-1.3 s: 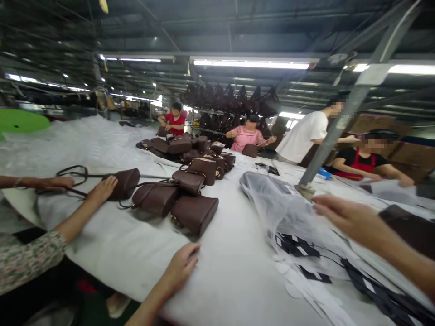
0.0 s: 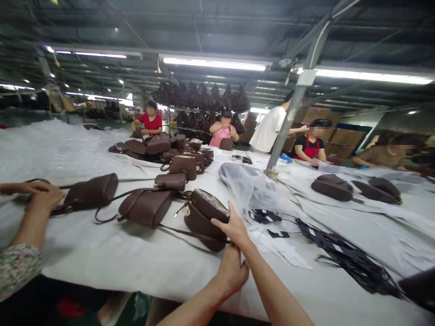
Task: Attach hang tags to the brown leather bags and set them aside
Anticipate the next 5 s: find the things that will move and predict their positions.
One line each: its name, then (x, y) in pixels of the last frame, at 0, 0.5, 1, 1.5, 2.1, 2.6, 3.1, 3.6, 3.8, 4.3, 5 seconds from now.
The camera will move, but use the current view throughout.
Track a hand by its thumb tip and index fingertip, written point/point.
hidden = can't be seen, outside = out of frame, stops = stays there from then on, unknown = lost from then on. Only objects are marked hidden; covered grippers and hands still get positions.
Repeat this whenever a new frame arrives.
brown leather bag: (207, 220) (239, 232) (274, 252) (315, 292) (264, 263) (262, 262) (263, 262) (278, 264) (278, 264) (278, 264) (267, 269)
brown leather bag: (145, 207) (146, 201) (109, 192) (111, 216) stops
black hang tag: hidden hidden hidden hidden hidden hidden (304, 237) (352, 194) (324, 206) (296, 306) hidden
left hand: (246, 265)/(249, 239) (158, 218)/(167, 209) (134, 199)/(140, 187) (181, 204)/(180, 202) (209, 245)/(215, 235) (209, 244)/(213, 236) (208, 244)/(213, 236) (270, 238)/(270, 222) (300, 254)/(296, 235) (250, 283)/(250, 294) (234, 246)/(239, 255)
right hand: (214, 220)/(226, 204) (251, 221)/(248, 215) (295, 246)/(294, 243) (344, 288)/(340, 281) (290, 237)/(292, 236) (279, 229)/(287, 230) (313, 241)/(317, 242) (357, 216)/(352, 221) (326, 228)/(318, 231) (321, 302)/(280, 297) (244, 251)/(245, 260)

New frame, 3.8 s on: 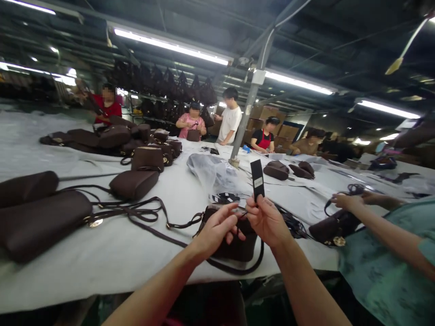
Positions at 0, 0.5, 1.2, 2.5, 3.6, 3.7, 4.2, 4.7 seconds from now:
black hang tag: (258, 180) (231, 259) hidden (213, 221) (210, 226) stops
left hand: (240, 219)/(241, 206) (206, 254)/(206, 263) (194, 227)/(199, 233) (200, 218)/(206, 209) (187, 210)/(186, 213) (188, 209)/(187, 212) (188, 209)/(187, 212) (192, 207)/(190, 211)
right hand: (258, 196)/(254, 200) (251, 250)/(227, 256) (201, 228)/(202, 236) (203, 205)/(208, 208) (193, 211)/(193, 214) (192, 211)/(192, 214) (190, 209)/(192, 212) (192, 206)/(195, 210)

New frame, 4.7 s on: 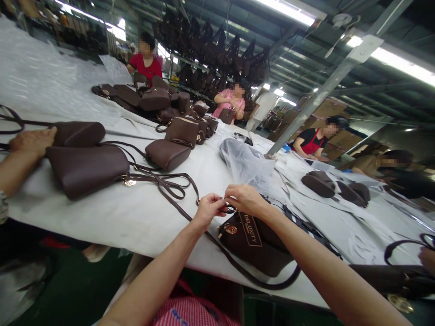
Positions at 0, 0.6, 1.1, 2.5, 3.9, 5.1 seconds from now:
brown leather bag: (258, 242) (256, 238) (257, 243) (257, 241) (291, 253) (267, 241)
black hang tag: (251, 230) (250, 214) (233, 200) (216, 234) (272, 273) (272, 273)
left hand: (229, 200)/(223, 202) (220, 203)/(219, 202) (222, 199)/(225, 197) (201, 220)/(202, 221) (148, 174)/(145, 174) (294, 188)/(283, 185)
right hand: (227, 198)/(228, 202) (264, 233)/(244, 226) (232, 198)/(230, 200) (240, 204)/(238, 199) (336, 210)/(320, 196) (374, 126)/(370, 139)

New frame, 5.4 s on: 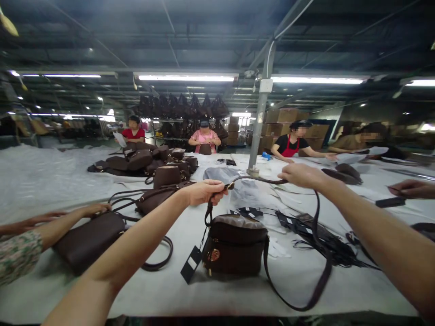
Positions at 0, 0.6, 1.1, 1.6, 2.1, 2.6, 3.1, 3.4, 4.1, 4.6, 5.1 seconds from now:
brown leather bag: (235, 245) (233, 244) (229, 242) (230, 240) (233, 242) (227, 241) (222, 241) (223, 242) (223, 239) (224, 240) (227, 237)
left hand: (226, 187)/(226, 195) (220, 213)/(221, 215) (210, 219)/(212, 215) (218, 182)/(212, 189) (198, 176)/(200, 184) (242, 202)/(238, 186) (221, 190)/(216, 193) (212, 180)/(209, 189) (202, 174)/(198, 183) (235, 212)/(233, 206) (232, 213)/(230, 212)
right hand: (275, 172)/(285, 179) (225, 183)/(222, 184) (222, 180)/(224, 183) (250, 185)/(256, 192) (229, 214)/(236, 219) (224, 190)/(234, 200) (240, 190)/(247, 196) (233, 193)/(236, 202) (252, 210)/(259, 222) (236, 208)/(230, 185) (238, 201)/(237, 200)

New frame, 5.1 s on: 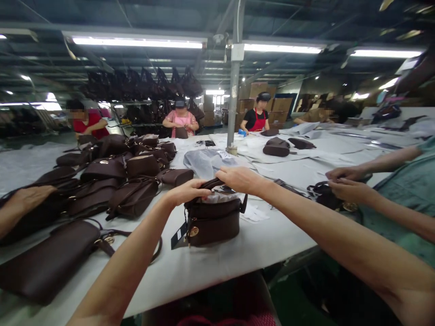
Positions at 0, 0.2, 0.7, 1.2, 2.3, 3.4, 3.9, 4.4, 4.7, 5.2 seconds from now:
brown leather bag: (213, 219) (214, 221) (217, 217) (216, 217) (215, 220) (202, 230) (201, 229) (205, 222) (208, 222) (211, 223)
white paper strip: hidden hidden hidden hidden (277, 216) (218, 216) (198, 187) (202, 200) (193, 188) (206, 196)
left hand: (215, 196)/(213, 195) (210, 194)/(205, 198) (207, 190)/(200, 196) (206, 188)/(200, 195) (206, 187)/(200, 194) (204, 190)/(204, 192) (204, 193)/(206, 181) (201, 194)/(191, 172) (198, 188)/(194, 176) (202, 186)/(206, 186)
right hand: (220, 182)/(218, 181) (229, 179)/(225, 182) (250, 200)/(251, 199) (256, 199)/(256, 200) (266, 205)/(265, 203) (206, 207)/(209, 198) (203, 199)/(201, 195) (196, 184)/(197, 186) (192, 178)/(192, 182) (203, 198)/(203, 195)

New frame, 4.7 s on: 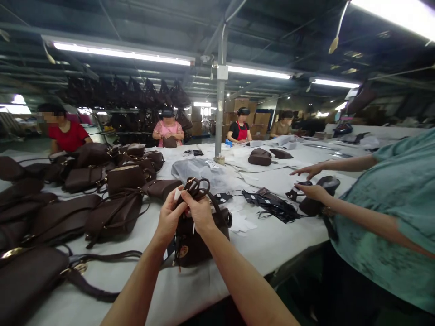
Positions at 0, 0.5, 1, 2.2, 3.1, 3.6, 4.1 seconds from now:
white paper strip: (184, 201) (197, 209) (197, 206) (197, 205) (198, 205) (198, 205) (197, 199)
left hand: (189, 202)/(184, 188) (193, 198)/(197, 198) (194, 198)/(199, 205) (194, 201)/(199, 205) (194, 200)/(197, 208) stops
right hand: (182, 191)/(182, 195) (193, 212)/(193, 208) (195, 208)/(194, 207) (194, 197)/(195, 204) (191, 204)/(194, 193) (190, 200)/(200, 198) (195, 191)/(195, 194)

